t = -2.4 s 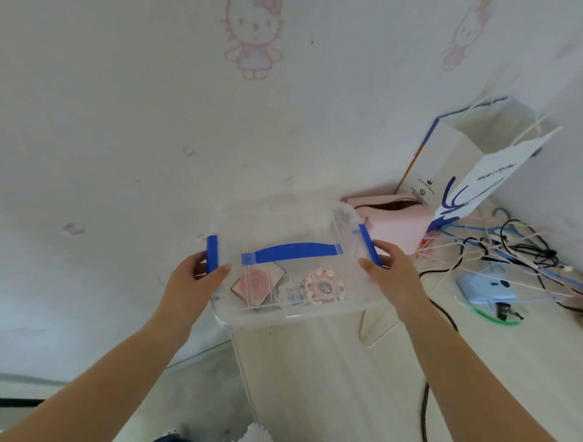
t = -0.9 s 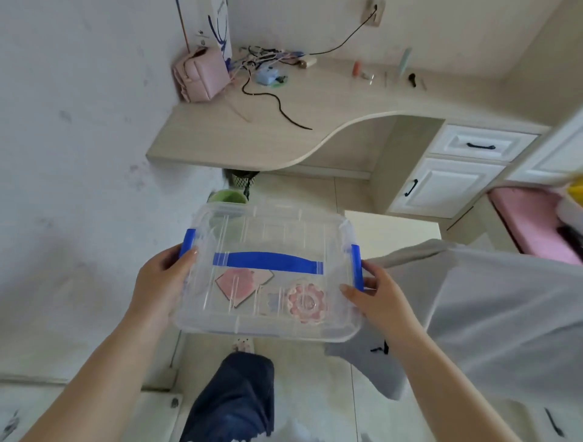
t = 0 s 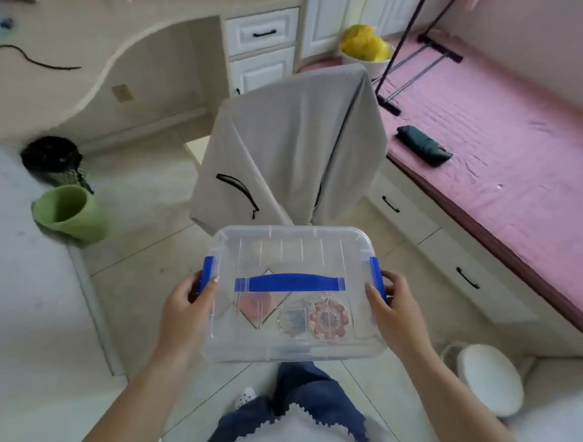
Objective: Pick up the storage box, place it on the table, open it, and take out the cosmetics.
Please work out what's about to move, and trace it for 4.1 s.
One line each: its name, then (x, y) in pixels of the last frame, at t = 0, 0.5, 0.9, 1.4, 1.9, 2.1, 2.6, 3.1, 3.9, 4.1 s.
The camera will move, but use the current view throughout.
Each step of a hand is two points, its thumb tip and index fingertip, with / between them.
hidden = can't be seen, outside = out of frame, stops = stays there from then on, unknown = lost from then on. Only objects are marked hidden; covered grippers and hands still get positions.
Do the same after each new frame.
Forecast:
clear plastic storage box with blue latches: (293, 299) (435, 263) (486, 206) (473, 106) (421, 51) (395, 38) (326, 5) outside outside outside
clear box lid with blue handle: (291, 285) (448, 247) (499, 186) (483, 87) (428, 33) (400, 19) outside outside outside outside
round pink blush compact: (256, 303) (399, 253) (452, 197) (448, 101) (404, 55) (379, 45) (312, 13) outside outside outside
round white and pink floral compact: (329, 319) (455, 291) (501, 231) (487, 129) (439, 63) (413, 45) (343, 8) outside outside outside
cream rectangular palette with black edges: (263, 301) (402, 254) (453, 200) (449, 105) (404, 58) (379, 48) (312, 16) outside outside outside
ornate silver and blue palette: (299, 318) (427, 282) (475, 223) (467, 124) (422, 65) (399, 51) (330, 15) outside outside outside
left hand: (216, 274)/(222, 280) (390, 212)/(388, 213) (450, 156)/(443, 157) (443, 66)/(437, 71) (396, 23)/(391, 29) (372, 14)/(373, 18) outside outside outside outside
right hand: (366, 282)/(375, 269) (515, 271)/(519, 268) (560, 205)/(562, 204) (534, 99)/(538, 98) (461, 34)/(463, 32) (427, 18)/(426, 18) outside outside outside outside

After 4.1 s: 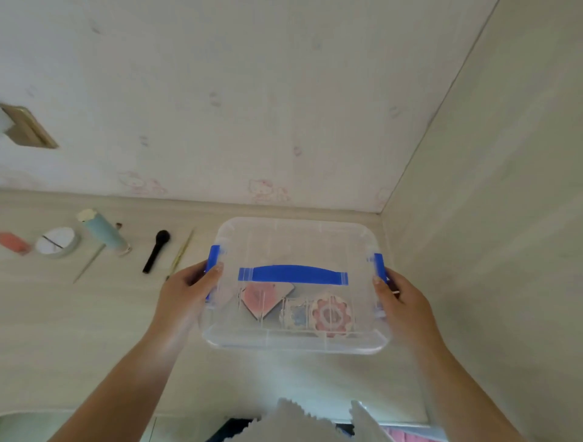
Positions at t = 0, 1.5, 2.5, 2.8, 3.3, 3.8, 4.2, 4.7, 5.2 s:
clear box lid with blue handle: (293, 275) (289, 267) (292, 214) (293, 188) (294, 201) (294, 220) stops
left hand: (220, 263)/(216, 280) (202, 273)/(210, 270) (225, 212)/(206, 192) (231, 169)/(239, 181) (238, 166)/(232, 178) (257, 199)/(241, 191) (256, 204)/(239, 194) (267, 202)/(271, 189) (270, 276)/(283, 260)
right hand: (375, 275)/(369, 266) (384, 278)/(387, 263) (353, 231)/(385, 203) (346, 191)/(378, 171) (339, 190)/(364, 179) (336, 202)/(359, 198) (337, 202)/(357, 199) (346, 195)/(346, 179) (316, 301)/(300, 271)

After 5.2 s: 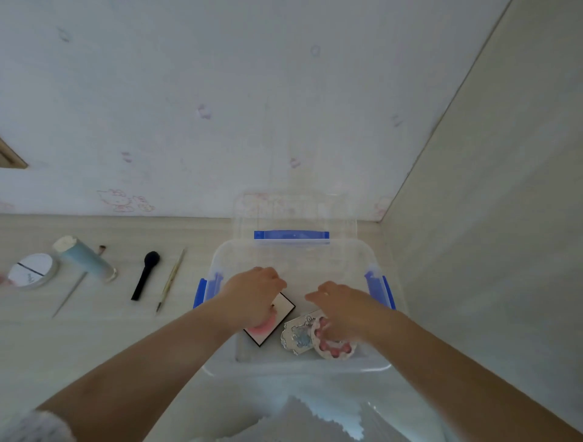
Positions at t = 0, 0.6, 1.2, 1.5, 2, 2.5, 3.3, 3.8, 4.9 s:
round pink blush compact: (263, 321) (266, 318) (233, 286) (174, 333) (70, 367) outside outside outside outside
round white and pink floral compact: (333, 339) (328, 332) (298, 280) (239, 295) (133, 325) (29, 359) (18, 363) (22, 356) (22, 356)
left hand: (273, 300)/(285, 281) (256, 315)/(261, 296) (243, 304)/(233, 252) (199, 352)/(159, 299) (83, 380)/(46, 344) outside outside outside (281, 330)/(264, 290)
right hand: (324, 326)/(305, 292) (319, 349)/(320, 308) (288, 305)/(279, 241) (231, 328)/(216, 248) (117, 361)/(99, 288) outside/(8, 324) outside (16, 301)/(22, 275) (327, 326)/(315, 304)

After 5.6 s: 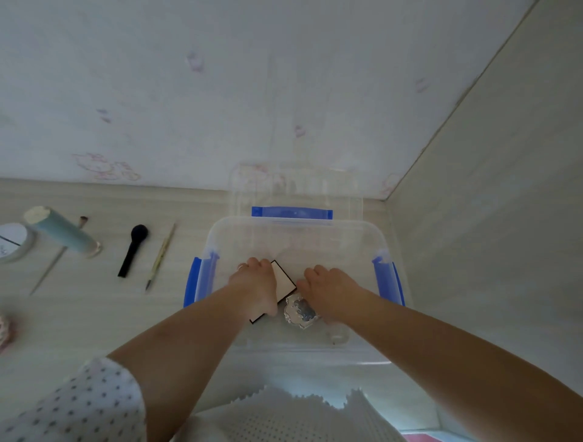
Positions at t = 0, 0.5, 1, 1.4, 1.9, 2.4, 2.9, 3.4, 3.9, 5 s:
cream rectangular palette with black edges: (271, 290) (274, 245) (81, 269) (8, 351) (35, 352) (49, 346) (50, 344) (54, 342) (48, 341) (48, 341)
ornate silver and blue palette: (306, 310) (317, 280) (149, 301) (89, 354) (105, 358) (120, 347) (114, 341) (119, 339) (112, 339) (112, 339)
left hand: (267, 309)/(260, 272) (283, 269)/(263, 227) (101, 284)/(75, 241) (20, 367)/(9, 335) (49, 365)/(14, 330) (69, 350)/(26, 323) (68, 360)/(28, 326) (58, 372)/(37, 327) (43, 333)/(48, 297) (234, 192)/(221, 192)
right hand: (315, 291)/(310, 281) (345, 298)/(322, 254) (179, 306)/(134, 268) (112, 337)/(73, 327) (106, 345)/(97, 348) (131, 346)/(109, 346) (129, 379)/(107, 326) (108, 397)/(108, 346) (75, 353)/(83, 311) (362, 188)/(371, 179)

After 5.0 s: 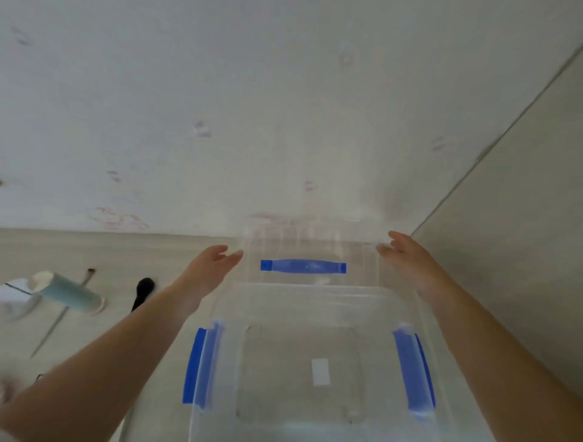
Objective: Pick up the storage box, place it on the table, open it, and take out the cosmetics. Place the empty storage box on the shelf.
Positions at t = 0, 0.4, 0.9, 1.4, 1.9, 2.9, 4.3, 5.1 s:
clear plastic storage box with blue latches: (310, 365) (310, 365) (310, 365) (310, 365) (310, 365) (310, 365) (310, 365) (315, 378)
clear box lid with blue handle: (303, 266) (306, 266) (316, 234) (316, 323) (317, 374) (312, 355) (312, 357) (312, 365)
left hand: (241, 250)/(228, 246) (258, 255)/(245, 260) (229, 255)/(227, 217) (183, 337)/(208, 305) (200, 391)/(222, 356) (213, 376)/(184, 339) (221, 371)/(223, 347) outside/(194, 346)
right hand: (376, 243)/(385, 230) (364, 258)/(372, 251) (416, 248)/(415, 219) (439, 332)/(437, 329) (431, 373)/(422, 369) (416, 378)/(428, 346) (413, 379)/(411, 355) (405, 396)/(435, 351)

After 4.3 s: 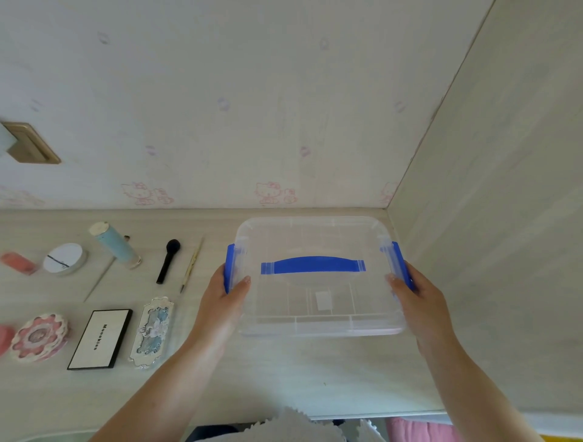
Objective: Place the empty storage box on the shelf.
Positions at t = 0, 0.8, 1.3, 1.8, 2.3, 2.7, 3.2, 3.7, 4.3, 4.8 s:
clear plastic storage box with blue latches: (319, 284) (318, 283) (319, 289) (299, 280) (332, 224) hidden hidden hidden hidden hidden
clear box lid with blue handle: (314, 266) (314, 265) (315, 265) (298, 234) (340, 45) hidden hidden hidden hidden hidden
left hand: (245, 276)/(245, 262) (268, 306)/(224, 259) (268, 333)/(271, 293) (231, 296)/(229, 262) (204, 185)/(160, 117) unknown
right hand: (391, 274)/(390, 259) (386, 287)/(408, 259) (350, 335)/(375, 295) (346, 313)/(371, 283) (472, 235)/(501, 136) unknown

